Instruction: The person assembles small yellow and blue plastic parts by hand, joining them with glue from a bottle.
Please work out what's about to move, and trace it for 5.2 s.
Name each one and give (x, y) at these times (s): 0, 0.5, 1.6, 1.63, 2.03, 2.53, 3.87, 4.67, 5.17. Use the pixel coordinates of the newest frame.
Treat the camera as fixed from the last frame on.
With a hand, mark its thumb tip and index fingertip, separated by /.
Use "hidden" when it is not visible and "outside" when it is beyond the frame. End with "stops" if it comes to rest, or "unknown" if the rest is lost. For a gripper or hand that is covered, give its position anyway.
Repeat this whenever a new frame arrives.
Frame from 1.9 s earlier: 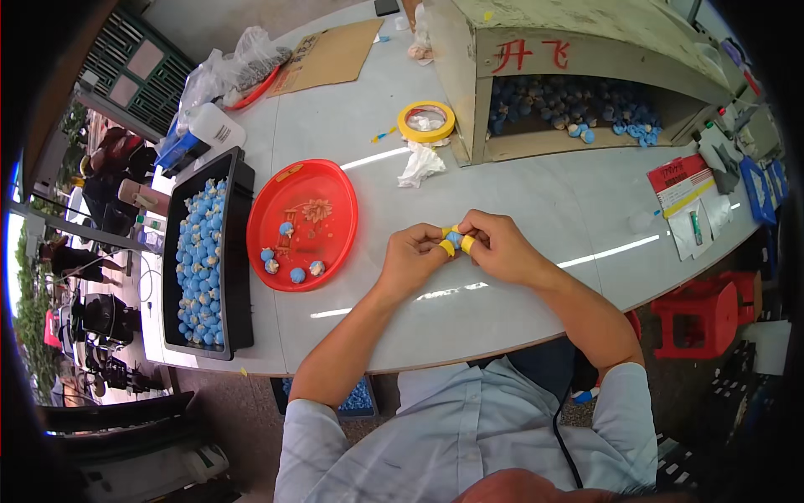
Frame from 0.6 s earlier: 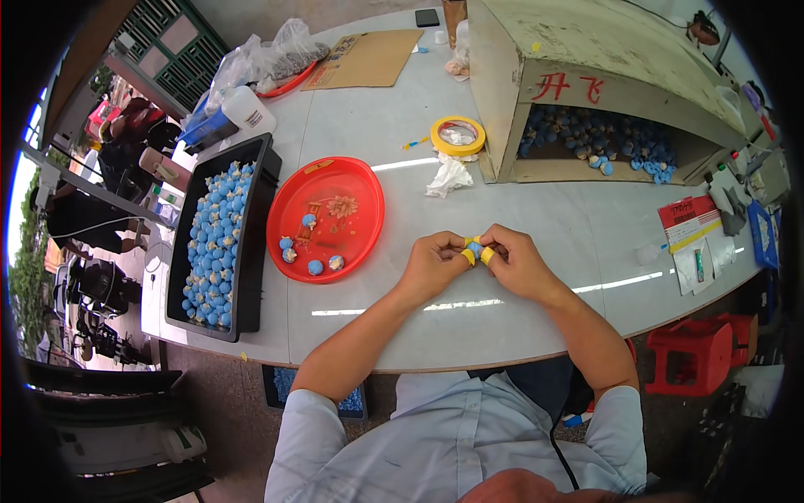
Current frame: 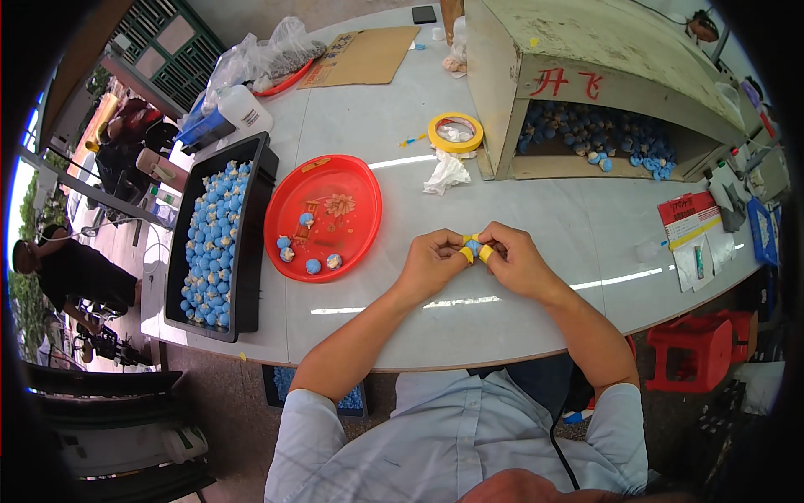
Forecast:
blue and white toy head: (474, 246) (474, 247) (476, 245) (476, 245) (476, 243) (475, 241) (467, 248) (460, 234) (368, 215)
right hand: (488, 251)/(482, 244) (486, 250)/(482, 245) (488, 248)/(484, 243) (488, 248)/(484, 243) (487, 245)/(484, 239) (480, 242)/(483, 237) (471, 240)/(479, 247) (476, 208)/(475, 220) (473, 236)/(483, 226)

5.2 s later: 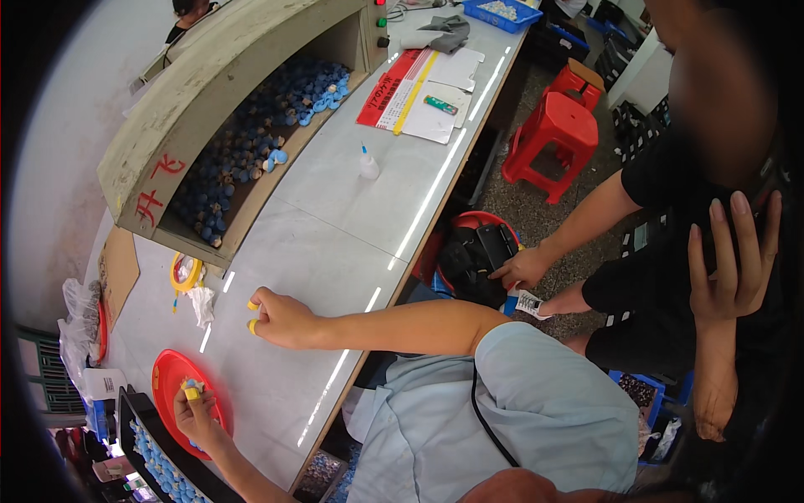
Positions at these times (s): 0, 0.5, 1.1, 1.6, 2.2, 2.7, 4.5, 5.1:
blue and white toy head: (192, 386) (188, 418) stops
blue and white toy head: hidden hidden hidden hidden hidden hidden (282, 307) (297, 314)
small glue bottle with blue nozzle: (368, 165) (368, 165) (368, 165) (368, 165) (368, 165) (368, 165) (368, 165) (354, 174)
left hand: (190, 388)/(191, 382) (194, 426)/(176, 425) (201, 424)/(186, 425) (190, 428)/(174, 431) (189, 432)/(174, 435) (189, 441)/(175, 443) (274, 309)/(277, 298) (294, 319)/(291, 305)
right hand: (254, 323)/(259, 305) (278, 341)/(272, 321) (457, 300)/(453, 292) (470, 313)/(468, 313) (471, 312)/(469, 315) (483, 242)/(472, 250) (315, 279)/(290, 266) (354, 180)/(360, 162)

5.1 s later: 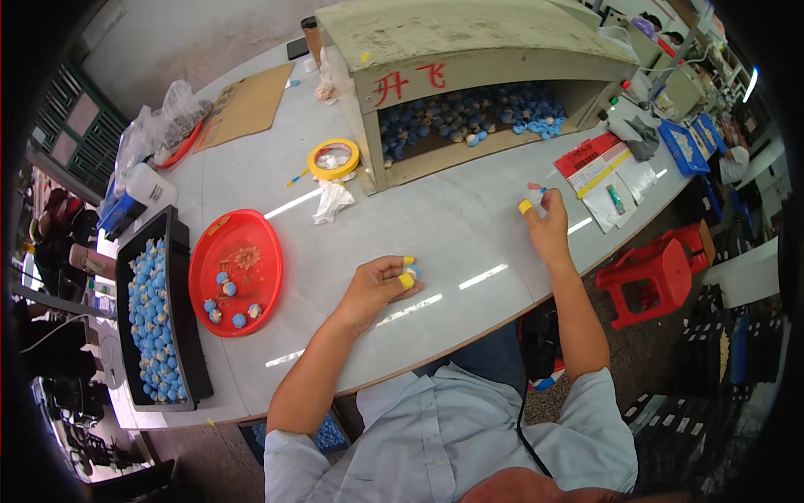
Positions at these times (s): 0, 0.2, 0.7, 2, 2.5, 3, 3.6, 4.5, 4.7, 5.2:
small glue bottle with blue nozzle: (536, 201) (464, 242) (458, 285) (451, 292) (451, 292) (450, 292) (467, 285) (460, 289) (471, 281) (455, 284)
left hand: (409, 275)/(411, 261) (412, 281)/(413, 267) (415, 295)/(419, 279) (411, 290)/(413, 277) (411, 288)/(412, 276) (410, 288)/(412, 275) (410, 286)/(410, 269) (414, 289)/(411, 268) (415, 287)/(411, 268) (417, 288)/(416, 273)
right hand: (526, 204)/(538, 194) (461, 248)/(466, 231) (451, 287)/(455, 271) (439, 296)/(447, 282) (439, 298)/(447, 284) (438, 299)/(446, 284) (451, 290)/(460, 275) (448, 291)/(455, 276) (461, 283)/(466, 267) (444, 288)/(450, 271)

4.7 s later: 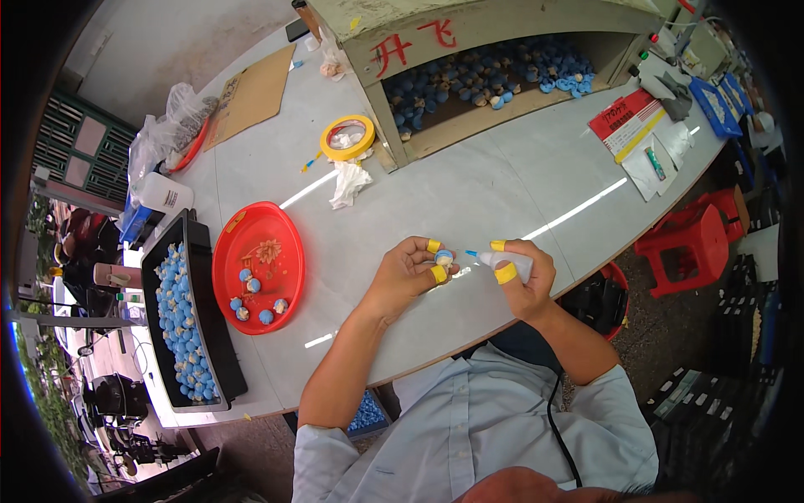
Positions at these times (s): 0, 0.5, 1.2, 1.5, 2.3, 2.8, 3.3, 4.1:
blue and white toy head: (445, 259) (449, 264) (448, 263) (447, 260) (449, 242) (442, 234) (440, 245) (438, 246)
small glue bottle with blue nozzle: (509, 264) (489, 268) (500, 268) (529, 241) (605, 173) (548, 208) (572, 176) (572, 176)
left hand: (449, 269)/(444, 248) (450, 270)/(449, 252) (449, 271)/(449, 254) (444, 264)/(448, 251) (449, 252)/(448, 235) (443, 241)/(439, 223) (441, 249)/(436, 234) (438, 251)/(437, 236)
right hand: (498, 264)/(503, 246) (480, 269)/(485, 251) (492, 265)/(500, 250) (526, 247)/(532, 224) (598, 166)/(607, 157) (546, 179)/(545, 167) (494, 103)/(493, 88) (445, 116)/(434, 95)

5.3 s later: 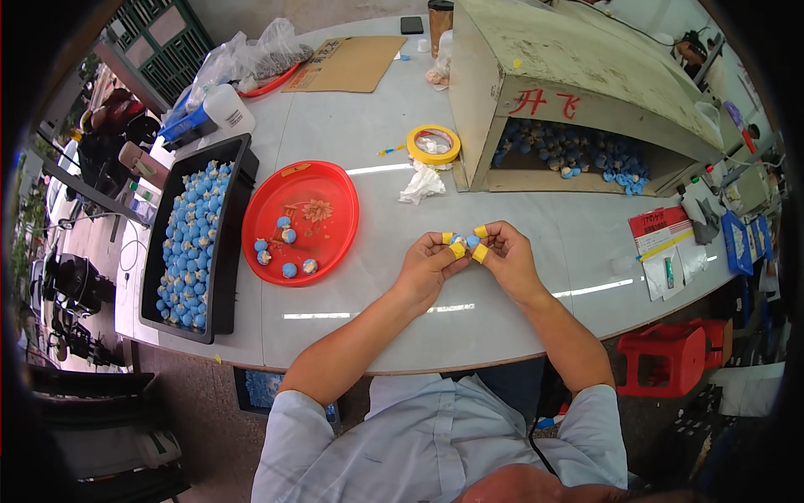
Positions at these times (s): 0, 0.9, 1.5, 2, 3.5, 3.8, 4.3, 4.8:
blue and white toy head: (459, 243) (466, 243) (471, 250) (475, 254) stops
small blue plastic cap piece: (472, 241) (479, 239) (477, 248) (481, 253) stops
left hand: (457, 245)/(455, 237) (455, 242)/(462, 236) (463, 250)/(471, 244) (467, 254)/(474, 245) (467, 254)/(475, 247) (468, 255)/(476, 248) (470, 259)/(477, 252) (468, 251)/(477, 246)
right hand: (472, 247)/(477, 232) (480, 247)/(483, 231) (490, 255)/(490, 242) (496, 258)/(491, 247) (496, 260)/(493, 249) (496, 260)/(492, 250) (496, 263)/(491, 253) (486, 259)/(486, 242)

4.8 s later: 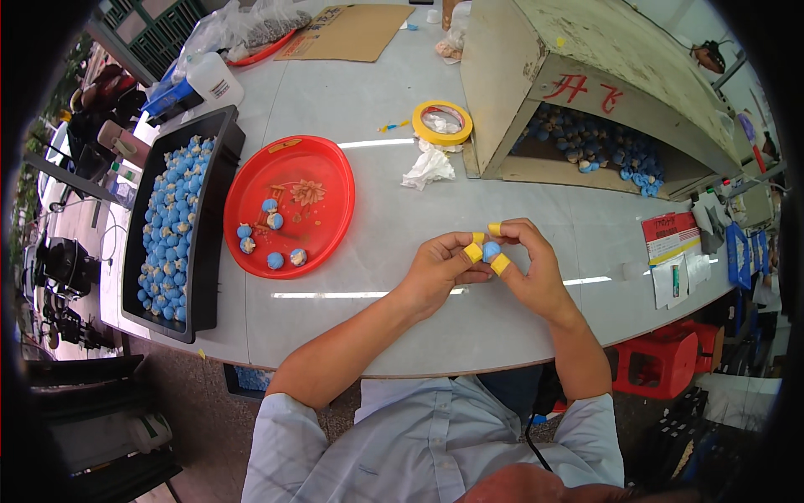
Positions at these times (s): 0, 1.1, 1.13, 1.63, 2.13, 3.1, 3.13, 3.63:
blue and white toy head: (490, 251) (479, 263) (479, 264) (479, 267) (478, 262) (478, 244) (478, 245) (472, 254)
left hand: (478, 246)/(488, 240) (474, 249)/(477, 257) (474, 250)/(477, 258) (474, 250)/(477, 260) (473, 249)/(477, 256) (470, 244)/(472, 231) (471, 246)/(473, 233) (465, 260)/(469, 249)
right hand: (498, 256)/(499, 238) (486, 242)/(489, 262) (486, 243)/(489, 263) (485, 248)/(492, 268) (486, 243)/(489, 264) (489, 248)/(484, 241) (489, 249)/(483, 241) (483, 260)/(480, 252)

